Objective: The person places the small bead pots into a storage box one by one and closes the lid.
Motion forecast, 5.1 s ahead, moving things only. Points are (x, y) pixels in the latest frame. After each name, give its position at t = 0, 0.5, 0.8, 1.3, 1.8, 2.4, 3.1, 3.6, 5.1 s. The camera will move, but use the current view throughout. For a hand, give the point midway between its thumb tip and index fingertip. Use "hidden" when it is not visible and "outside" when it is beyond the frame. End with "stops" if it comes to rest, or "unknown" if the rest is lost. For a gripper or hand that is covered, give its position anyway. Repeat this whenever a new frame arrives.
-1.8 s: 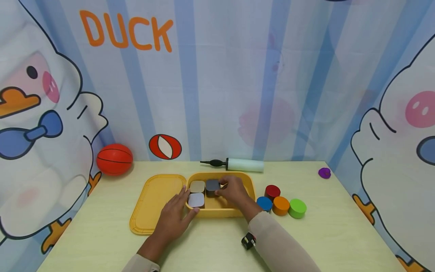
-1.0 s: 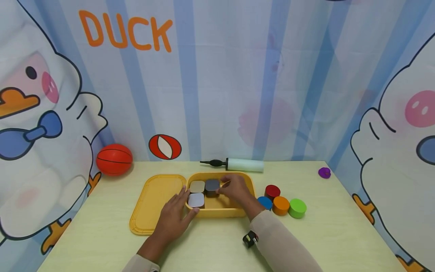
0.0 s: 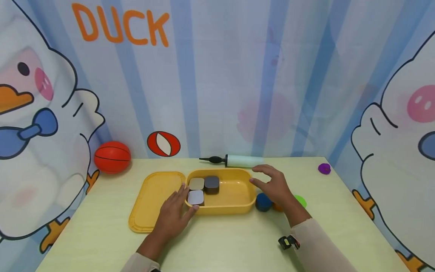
blue-lidded round bead pot: (264, 202) (264, 202) (264, 202) (264, 202) (265, 202) (264, 202) (264, 202) (265, 196) (248, 181)
right hand: (248, 171) (259, 179) (263, 185) (263, 189) (261, 194) (260, 197) (260, 198) (261, 193) (247, 179)

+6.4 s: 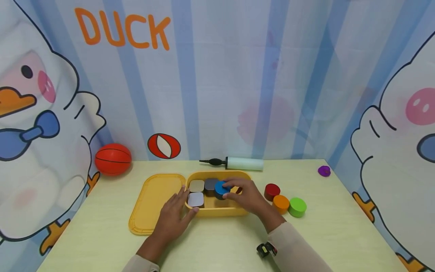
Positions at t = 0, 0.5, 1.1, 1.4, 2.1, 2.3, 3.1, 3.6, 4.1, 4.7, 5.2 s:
blue-lidded round bead pot: (222, 190) (218, 196) (214, 198) stops
right hand: (222, 186) (218, 192) (213, 194) (213, 194) (213, 196) (213, 195) (215, 194) (219, 187) (236, 176) (253, 177) (264, 180)

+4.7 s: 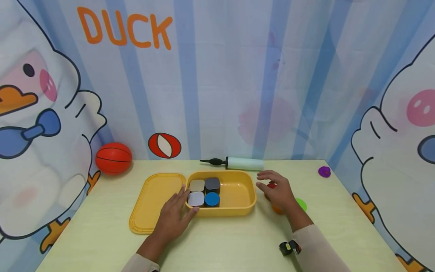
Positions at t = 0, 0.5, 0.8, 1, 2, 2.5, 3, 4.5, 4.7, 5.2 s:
red round bead pot: (271, 187) (271, 187) (272, 191) (272, 192) (272, 191) (272, 191) (273, 186) (246, 175) (240, 176) (233, 177)
right hand: (254, 177) (264, 180) (266, 182) (265, 183) (265, 187) (265, 187) (266, 182) (242, 174) (237, 175) (230, 175)

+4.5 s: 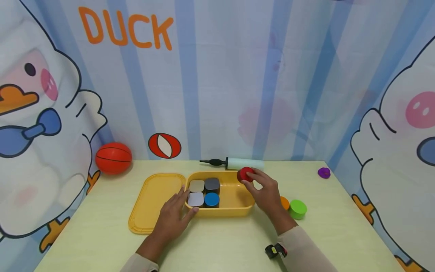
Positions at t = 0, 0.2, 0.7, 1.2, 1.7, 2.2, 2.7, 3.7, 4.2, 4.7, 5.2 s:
red round bead pot: (245, 175) (240, 176) (233, 178) (230, 180) (227, 182) (227, 184) stops
right hand: (242, 175) (237, 176) (230, 176) (226, 179) (224, 180) (224, 184) (224, 185) (230, 177) (241, 179) (254, 184) (265, 190)

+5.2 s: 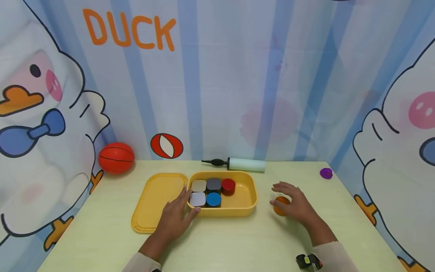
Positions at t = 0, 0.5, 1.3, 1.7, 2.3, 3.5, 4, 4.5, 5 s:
orange round bead pot: (281, 206) (282, 206) (282, 205) (282, 205) (282, 198) (273, 180) (256, 181) (245, 182) (241, 183)
right hand: (267, 191) (275, 197) (277, 199) (277, 199) (278, 195) (271, 181) (254, 180) (244, 180) (239, 181)

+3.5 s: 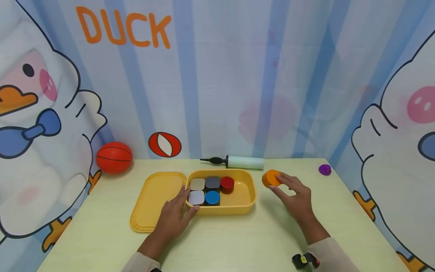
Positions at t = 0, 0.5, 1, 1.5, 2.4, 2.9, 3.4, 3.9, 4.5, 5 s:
orange round bead pot: (271, 178) (255, 179) (244, 180) (240, 181) (232, 190) (229, 195) stops
right hand: (269, 179) (252, 178) (243, 178) (238, 179) (231, 186) (228, 190) stops

